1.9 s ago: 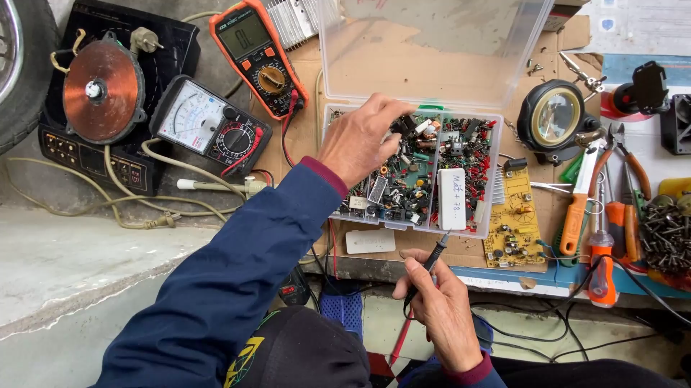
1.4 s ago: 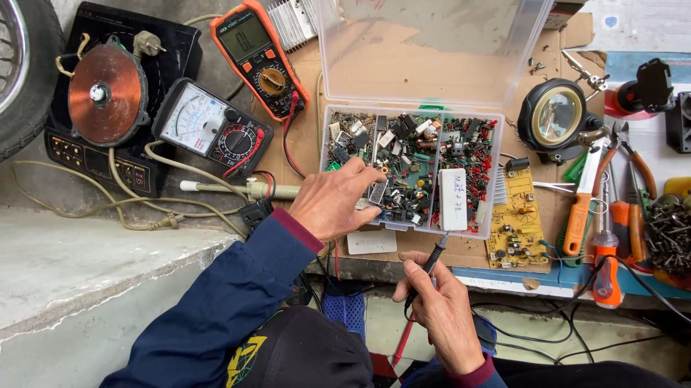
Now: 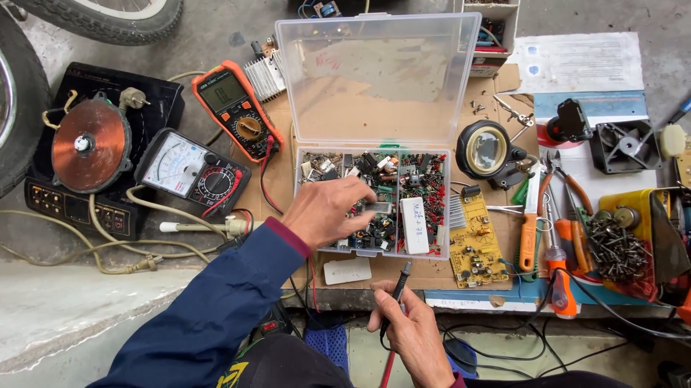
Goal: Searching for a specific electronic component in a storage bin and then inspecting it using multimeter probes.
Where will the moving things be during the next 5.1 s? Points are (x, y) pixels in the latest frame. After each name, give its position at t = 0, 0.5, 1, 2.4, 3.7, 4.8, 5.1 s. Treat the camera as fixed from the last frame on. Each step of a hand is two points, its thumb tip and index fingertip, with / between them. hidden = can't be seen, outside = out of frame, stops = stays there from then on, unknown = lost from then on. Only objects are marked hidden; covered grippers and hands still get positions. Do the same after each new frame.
silver rectangular component: (377, 208) (421, 172) stops
left hand: (366, 210)/(365, 200) (419, 177)/(410, 166) (331, 222)/(332, 216) (345, 239)/(356, 231) (348, 219)/(356, 207) (359, 211)/(357, 207) (363, 208)/(357, 207)

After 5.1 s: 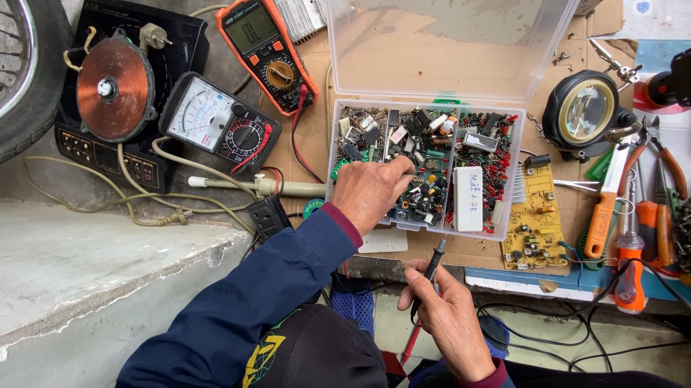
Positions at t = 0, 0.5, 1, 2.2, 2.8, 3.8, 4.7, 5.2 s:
black multimeter probe: (431, 268) (433, 269) (442, 272) (455, 360) (415, 339) (380, 315) (387, 307) (388, 303)
tiny component with wire leads: hidden (414, 185) (414, 190) (392, 375) (362, 328) (354, 288) (357, 287) (360, 279)
left hand: (408, 175)/(401, 174) (404, 185)/(396, 190) (404, 189)/(402, 197) outside/(386, 371) (348, 345)/(359, 313) (346, 300)/(348, 282) (351, 299)/(354, 282) (351, 292)/(358, 273)
right hand: (414, 272)/(402, 272) (415, 274)/(403, 271) (427, 275)/(413, 266) (421, 368)/(411, 352) (378, 340)/(378, 331) (368, 333)/(365, 302) (374, 328)/(379, 293) (374, 325)/(380, 289)

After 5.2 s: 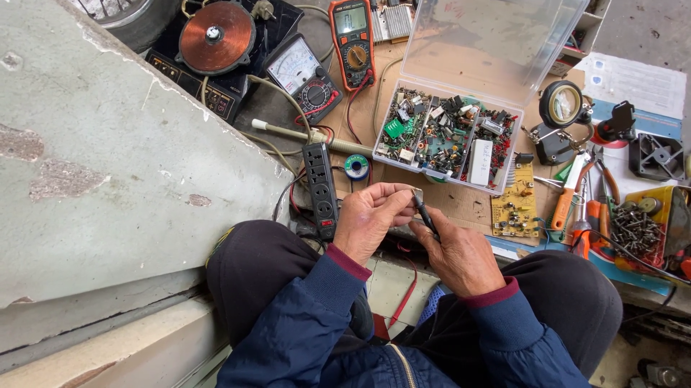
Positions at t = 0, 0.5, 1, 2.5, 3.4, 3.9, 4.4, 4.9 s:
black multimeter probe: (425, 218) (426, 217) (422, 215) (419, 227) (417, 229) (416, 234) (417, 241) (416, 242)
red multimeter probe: hidden hidden hidden (457, 232) (453, 233) (449, 238) (445, 242) (443, 243)
tiny component with wire leads: (413, 191) (416, 192) (410, 184) (415, 192) (416, 194) (416, 199) (416, 206) (416, 207)
left hand: (409, 195)/(409, 191) (413, 195)/(410, 190) (404, 190)/(401, 187) (411, 195)/(409, 193) (412, 197)/(411, 194) (410, 205)/(412, 204) (411, 212)/(411, 208) (410, 213)/(409, 210)
right hand: (416, 229)/(417, 213) (417, 229)/(416, 213) (423, 212)/(434, 191) (443, 206)/(432, 196) (440, 209)/(430, 199) (438, 216)/(426, 203) (438, 223)/(425, 213) (436, 225)/(424, 214)

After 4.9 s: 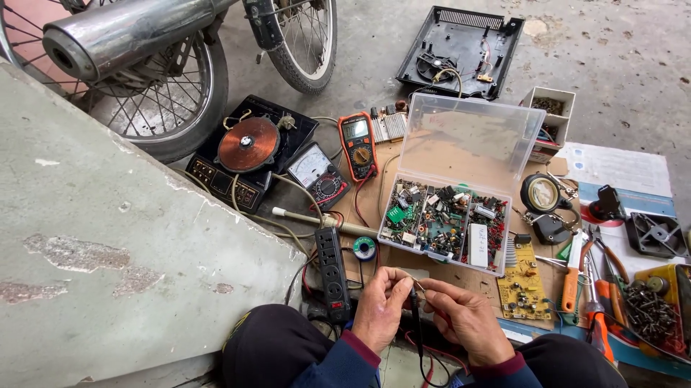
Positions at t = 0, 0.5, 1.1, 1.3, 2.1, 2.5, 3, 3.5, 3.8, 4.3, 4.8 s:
black multimeter probe: (416, 313) (415, 313) (416, 313) (415, 314) (415, 315) (415, 315) (415, 313) (337, 248) (368, 254) (384, 267) (394, 271)
red multimeter probe: (443, 314) (442, 314) (441, 313) (438, 312) (440, 314) (439, 314) (442, 314) (418, 207) (380, 168) (383, 165) (391, 172)
tiny component with wire leads: (413, 278) (413, 278) (413, 280) (411, 279) (412, 279) (412, 279) (411, 277) (313, 215) (340, 232) (362, 247) (377, 251)
left hand: (408, 284)/(408, 281) (407, 284)/(408, 282) (407, 285)/(408, 282) (406, 285)/(407, 282) (407, 285)/(407, 282) (406, 284)/(407, 282) (404, 283)/(405, 279) (308, 222)/(312, 217) (333, 235)/(340, 233) (356, 254)/(358, 252) (372, 257)/(372, 258)
right hand: (434, 295)/(423, 284) (433, 295)/(423, 284) (434, 296)/(423, 284) (432, 297)/(420, 284) (431, 294)/(420, 284) (430, 294)/(420, 284) (431, 292)/(420, 283) (391, 186)/(390, 196) (370, 161)/(372, 160) (363, 163)/(369, 159) (363, 163)/(362, 158)

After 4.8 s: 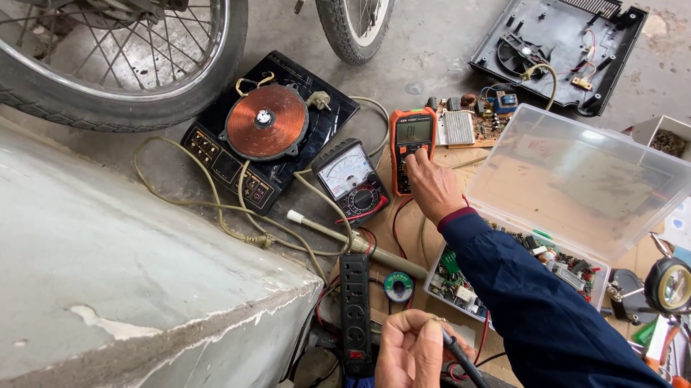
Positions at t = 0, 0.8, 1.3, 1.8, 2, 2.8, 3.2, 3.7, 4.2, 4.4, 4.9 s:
black multimeter probe: (462, 359) (460, 387) outside outside outside outside outside outside outside outside outside
red multimeter probe: (451, 189) outside outside outside outside outside outside outside outside outside outside
tiny component with wire leads: (438, 320) (465, 341) (464, 350) (465, 354) (465, 356) (466, 376) (464, 377) (465, 376) (465, 375) (465, 376) (443, 349)
orange digital multimeter's rotary dial: (412, 164) (452, 208) stops
left hand: (433, 330)/(428, 324) (457, 344)/(451, 334) (459, 357)/(452, 344) (458, 360)/(454, 350) (458, 362)/(453, 353) (459, 382)/(455, 372) (457, 383)/(453, 372) (457, 380)/(453, 372) (457, 380)/(454, 373) (457, 381)/(454, 373) (437, 355)/(437, 351)
right hand: (416, 169)/(417, 163) outside/(504, 364) outside/(481, 380) outside/(479, 381) outside/(477, 378) outside/(471, 379) outside/(467, 378) outside/(468, 380) outside/(467, 378) outside/(467, 380) (513, 375)/(484, 357)

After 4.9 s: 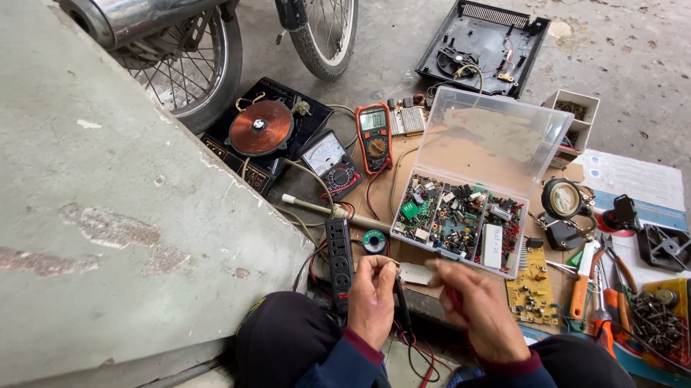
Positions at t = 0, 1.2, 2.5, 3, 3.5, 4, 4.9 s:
black multimeter probe: (402, 302) (412, 291) (405, 281) stops
red multimeter probe: (453, 297) (405, 166) (441, 282) stops
tiny component with wire leads: (396, 264) (407, 275) (404, 245) stops
left hand: (391, 267)/(393, 268) (401, 282)/(396, 281) (400, 248)/(398, 246) stops
right hand: (445, 269)/(427, 265) (377, 157)/(376, 155) (427, 259)/(414, 252) stops

